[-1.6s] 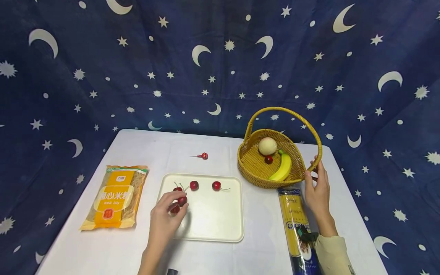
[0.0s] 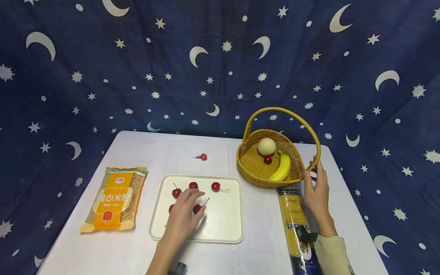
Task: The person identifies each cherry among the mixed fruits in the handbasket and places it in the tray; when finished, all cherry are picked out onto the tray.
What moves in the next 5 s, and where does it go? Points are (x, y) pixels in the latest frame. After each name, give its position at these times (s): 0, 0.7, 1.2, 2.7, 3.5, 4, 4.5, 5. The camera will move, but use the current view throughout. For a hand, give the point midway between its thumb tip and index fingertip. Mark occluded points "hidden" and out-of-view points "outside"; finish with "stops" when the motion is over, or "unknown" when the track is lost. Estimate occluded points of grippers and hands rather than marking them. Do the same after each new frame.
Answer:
red cherry with stem: (267, 160) (267, 160) (267, 160) hidden (268, 158) (257, 154) (237, 157) (207, 163)
left hand: (205, 202) (237, 174) (263, 160) (269, 167) (273, 160) (264, 156) (244, 158) (215, 163)

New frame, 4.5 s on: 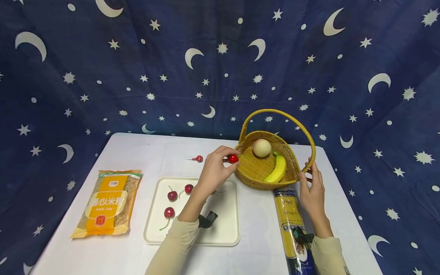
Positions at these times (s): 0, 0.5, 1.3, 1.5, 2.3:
red cherry with stem: (233, 159) (204, 165) (194, 185) (200, 191) (214, 210)
left hand: (240, 160) (212, 165) (201, 186) (207, 192) (219, 213)

